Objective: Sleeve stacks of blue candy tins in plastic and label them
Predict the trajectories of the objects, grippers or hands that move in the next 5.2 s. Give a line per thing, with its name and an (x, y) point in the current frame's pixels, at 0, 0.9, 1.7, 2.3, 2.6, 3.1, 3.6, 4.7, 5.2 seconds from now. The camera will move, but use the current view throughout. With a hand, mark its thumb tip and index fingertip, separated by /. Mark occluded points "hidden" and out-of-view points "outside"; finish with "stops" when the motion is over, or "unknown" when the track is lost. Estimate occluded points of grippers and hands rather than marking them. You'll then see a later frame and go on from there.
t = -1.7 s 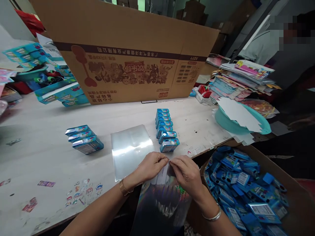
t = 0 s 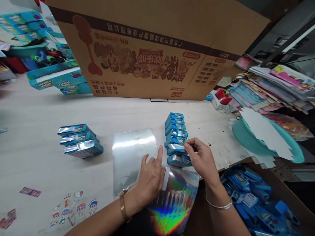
holographic sticker sheet: (167, 200) (170, 196) (163, 231) outside outside outside (163, 196) (157, 198) outside
holographic sticker strip: hidden hidden hidden hidden hidden (182, 201) (171, 140) (176, 138) hidden
left hand: (161, 167)/(160, 148) (168, 165)/(172, 147) (173, 184)/(175, 186) (180, 206)/(169, 211) (178, 200)/(168, 207) (162, 175)/(158, 185) (160, 161)/(157, 141) (164, 160)/(168, 140) (177, 193)/(176, 200)
right hand: (184, 143)/(185, 148) (186, 145)/(184, 149) (182, 188)/(177, 177) (185, 210)/(181, 204) (187, 209)/(181, 206) (190, 203)/(184, 205) (180, 135)/(180, 138) (185, 138)/(184, 133) (184, 197)/(179, 187)

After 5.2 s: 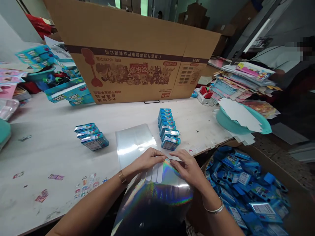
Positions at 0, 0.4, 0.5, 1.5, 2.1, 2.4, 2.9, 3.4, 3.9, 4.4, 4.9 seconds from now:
holographic sticker sheet: (155, 197) (159, 210) (159, 209) (148, 169) (146, 163) (145, 161) (143, 163) (145, 155) (146, 152) (151, 152) (156, 154)
holographic sticker strip: hidden hidden hidden (165, 120) (162, 119) (159, 120) (163, 129) (164, 128) (163, 121) (164, 121) (165, 123)
left hand: (167, 159)/(168, 165) (174, 163)/(167, 172) (174, 163)/(167, 171) (154, 141)/(149, 123) (157, 138)/(157, 121) (158, 124)/(156, 120) (160, 129)/(157, 135) (160, 129)/(158, 135) (161, 122)/(158, 126) (160, 121)/(159, 126) (162, 123)/(161, 128)
right hand: (172, 161)/(168, 155) (174, 169)/(169, 164) (175, 170)/(169, 165) (170, 117)/(171, 118) (167, 114)/(169, 117) (163, 116)/(166, 120) (166, 121)/(164, 126) (169, 118)/(166, 124) (165, 118)/(169, 124) (168, 118)/(172, 123) (169, 121)/(171, 124)

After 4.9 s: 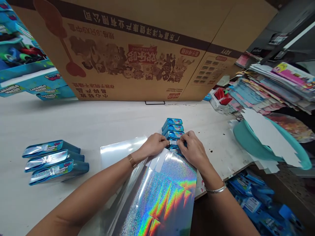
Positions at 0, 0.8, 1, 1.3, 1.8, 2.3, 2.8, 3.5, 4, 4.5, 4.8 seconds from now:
holographic sticker sheet: (157, 195) (151, 235) outside outside outside hidden hidden hidden hidden hidden outside
holographic sticker strip: hidden hidden hidden hidden hidden hidden hidden outside outside outside (216, 179)
left hand: (168, 142)/(166, 148) (166, 155)/(165, 162) (169, 186)/(168, 181) outside (186, 212)/(195, 206) outside outside outside outside outside (152, 192)/(154, 193)
right hand: (179, 140)/(181, 145) (193, 168)/(188, 151) (180, 233)/(173, 194) outside outside/(200, 218) outside outside unknown

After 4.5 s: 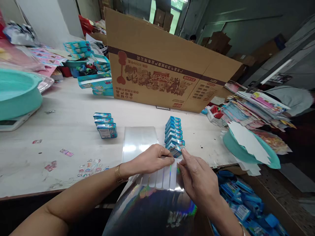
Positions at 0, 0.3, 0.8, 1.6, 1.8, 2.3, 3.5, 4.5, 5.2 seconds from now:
holographic sticker sheet: (153, 205) (139, 183) (144, 151) (143, 150) (143, 150) (144, 154) (151, 148) (154, 150) (154, 150)
holographic sticker strip: (181, 141) (187, 121) (177, 112) (178, 116) (178, 117) (179, 116) (169, 115) (172, 122) hidden
holographic sticker strip: hidden (180, 143) (169, 122) (173, 125) (173, 125) (174, 126) hidden hidden hidden
left hand: (172, 160)/(168, 169) (156, 150)/(157, 154) (155, 137)/(162, 119) (162, 140)/(170, 125) (163, 140)/(170, 126) (163, 139)/(168, 127) (167, 116)/(165, 123) (168, 121)/(165, 125) (168, 120)/(166, 126)
right hand: (184, 165)/(183, 150) (188, 138)/(193, 118) (174, 118)/(181, 112) (176, 123)/(182, 116) (177, 124)/(180, 116) (180, 125)/(181, 117) (172, 111)/(175, 113) (176, 122)/(176, 123) (178, 118)/(177, 116)

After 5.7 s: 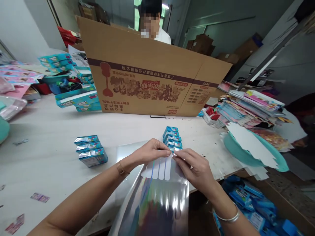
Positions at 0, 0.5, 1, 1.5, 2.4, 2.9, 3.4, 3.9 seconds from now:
holographic sticker sheet: (155, 200) (155, 200) (143, 156) (143, 154) (143, 156) (144, 158) stops
holographic sticker strip: hidden (175, 164) (166, 126) (168, 127) stops
left hand: (172, 154)/(169, 162) (164, 151)/(166, 154) (152, 138)/(156, 120) (156, 136)/(163, 126) (157, 140)/(164, 128) (158, 143)/(165, 129) (161, 138)/(166, 129) (161, 139)/(165, 129)
right hand: (178, 159)/(172, 155) (183, 156)/(179, 161) (170, 122)/(172, 124) (172, 125)/(174, 126) (170, 124)/(173, 126) (172, 126)/(173, 128) stops

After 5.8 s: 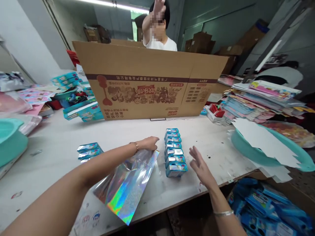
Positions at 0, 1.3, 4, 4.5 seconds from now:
holographic sticker sheet: (127, 184) (37, 190) hidden hidden
row of blue candy tins: (173, 146) (173, 146) (206, 134) (216, 130)
left hand: (156, 148)/(160, 141) (95, 151)/(96, 141) (192, 117)/(198, 121) (199, 115)/(197, 115)
right hand: (186, 160)/(190, 146) (178, 151)/(177, 137) (207, 146)/(210, 144) (220, 152)/(229, 150)

